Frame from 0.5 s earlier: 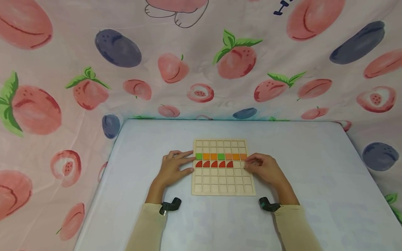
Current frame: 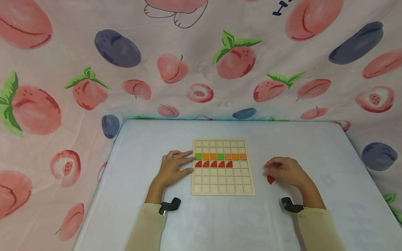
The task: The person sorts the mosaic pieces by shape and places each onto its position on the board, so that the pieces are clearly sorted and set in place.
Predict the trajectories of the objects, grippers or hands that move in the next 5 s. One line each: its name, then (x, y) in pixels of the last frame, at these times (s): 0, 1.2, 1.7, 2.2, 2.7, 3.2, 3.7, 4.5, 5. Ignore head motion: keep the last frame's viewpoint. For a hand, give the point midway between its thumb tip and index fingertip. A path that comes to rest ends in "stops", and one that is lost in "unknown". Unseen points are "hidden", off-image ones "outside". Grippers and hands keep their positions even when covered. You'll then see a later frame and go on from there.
red quarter-circle mosaic piece: (271, 180) (268, 174) (267, 175) (264, 174) (257, 169) (246, 164) (237, 164) stops
right hand: (265, 169) (269, 174) (269, 174) (268, 172) (261, 168) (251, 163) (242, 162) stops

